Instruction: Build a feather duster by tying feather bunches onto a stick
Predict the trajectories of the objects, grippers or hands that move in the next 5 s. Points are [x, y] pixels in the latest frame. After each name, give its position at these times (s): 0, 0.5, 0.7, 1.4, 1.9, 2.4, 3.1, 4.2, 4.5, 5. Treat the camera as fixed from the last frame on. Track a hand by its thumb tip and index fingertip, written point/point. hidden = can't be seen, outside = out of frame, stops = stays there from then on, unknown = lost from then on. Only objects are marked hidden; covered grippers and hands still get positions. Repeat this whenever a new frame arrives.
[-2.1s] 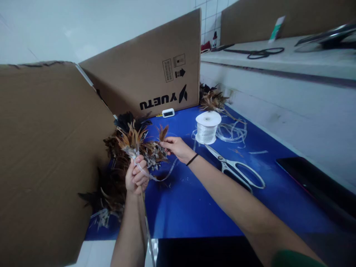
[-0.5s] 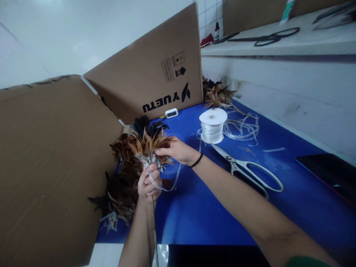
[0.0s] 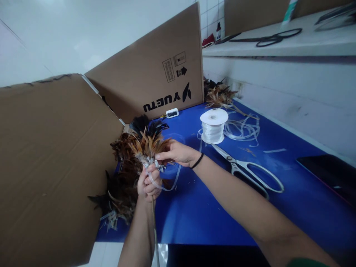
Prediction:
feather duster on a stick: [148, 161] [148, 160] [148, 159] [151, 160] [153, 159] stops
left hand: [146, 166]/[149, 173] [148, 164]/[151, 171] [148, 165]/[150, 171] [150, 162]/[152, 168] [154, 160]/[154, 173] [158, 160]/[159, 169] [160, 159]/[159, 168] [157, 159]/[159, 166] [158, 159]/[158, 167] [162, 161]/[161, 170]
right hand: [155, 159]/[155, 155] [150, 157]/[152, 154] [152, 156]/[151, 152] [156, 154]/[152, 152] [159, 154]/[155, 151] [161, 155]/[158, 150] [162, 157]/[159, 152] [156, 158]/[159, 152] [161, 150]/[160, 142] [156, 157]/[158, 159]

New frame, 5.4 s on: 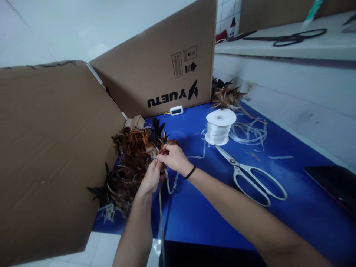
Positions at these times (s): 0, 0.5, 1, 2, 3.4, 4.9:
white ribbon: [169, 188] [168, 188] [169, 187] [169, 188] [172, 168] [180, 161]
right hand: [160, 156]/[160, 156] [158, 154]/[161, 156] [160, 154]/[162, 155] [163, 153]/[167, 153] [178, 175]/[178, 183] [189, 155]/[190, 159]

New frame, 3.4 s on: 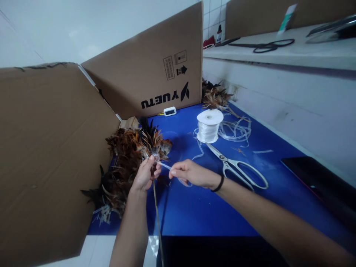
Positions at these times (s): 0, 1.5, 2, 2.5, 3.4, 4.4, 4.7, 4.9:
feather duster on a stick: [154, 156] hidden [179, 177] [166, 172] [175, 167] [174, 161] [182, 169] [180, 173]
white ribbon: [166, 166] [173, 159] [169, 168] [173, 169] [181, 171] [174, 168] stops
right hand: [171, 172]/[172, 180] [180, 152]/[182, 156] [162, 160]/[164, 159] [174, 156]/[174, 148] [183, 173]/[192, 184] [180, 174]/[184, 182] [171, 160]/[176, 163] [181, 165]/[181, 163]

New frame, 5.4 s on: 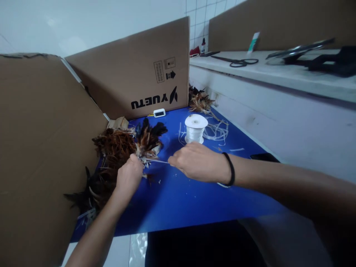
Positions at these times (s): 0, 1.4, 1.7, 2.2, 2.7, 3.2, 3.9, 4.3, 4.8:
feather duster on a stick: [141, 156] [151, 160] [145, 161] [144, 164] [146, 161] [133, 154] [127, 155] [136, 149] [147, 148]
white ribbon: [160, 162] [160, 165] [164, 171] [166, 171] [165, 163] [189, 156] stops
brown feather bunch: hidden hidden hidden hidden hidden hidden hidden [160, 163] [181, 194]
small brown feather tuft: [148, 177] [148, 177] [148, 177] [148, 177] [148, 177] [148, 177] [148, 176] [167, 179] [167, 179]
left hand: [137, 162]/[136, 164] [153, 168]/[150, 175] [148, 165]/[145, 172] [148, 164]/[145, 171] [151, 163]/[147, 168] [139, 157]/[134, 160] [133, 158]/[128, 161] [141, 153]/[136, 157] [151, 151]/[146, 155]
right hand: [180, 163]/[179, 167] [164, 169]/[164, 173] [174, 180]/[174, 185] [176, 177]/[184, 185] [175, 166]/[176, 171] [150, 184]/[150, 183] [151, 175]/[153, 180] [161, 175]/[166, 172] [192, 197]/[195, 197]

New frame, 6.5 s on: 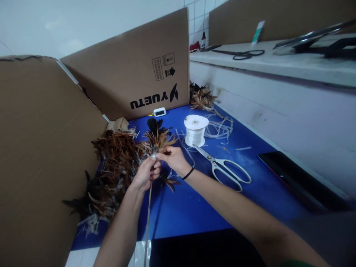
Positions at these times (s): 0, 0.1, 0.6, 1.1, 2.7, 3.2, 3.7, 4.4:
white ribbon: [191, 158] [191, 158] [191, 158] [191, 158] [191, 158] [191, 158] [160, 159] [160, 160]

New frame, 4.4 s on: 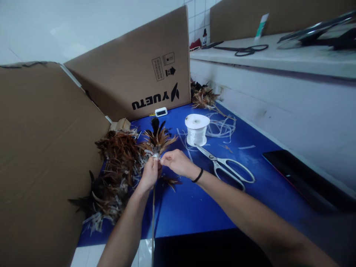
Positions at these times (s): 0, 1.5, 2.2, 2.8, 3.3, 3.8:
feather duster on a stick: [156, 156] [138, 170] [145, 161] [133, 149] [126, 151] [128, 151]
white ribbon: [160, 159] hidden [156, 171] [176, 147] stops
left hand: [161, 157]/[157, 162] [140, 176]/[139, 184] [149, 163]/[148, 171] [140, 149]/[137, 155] [133, 151]/[131, 156] [133, 152]/[132, 158]

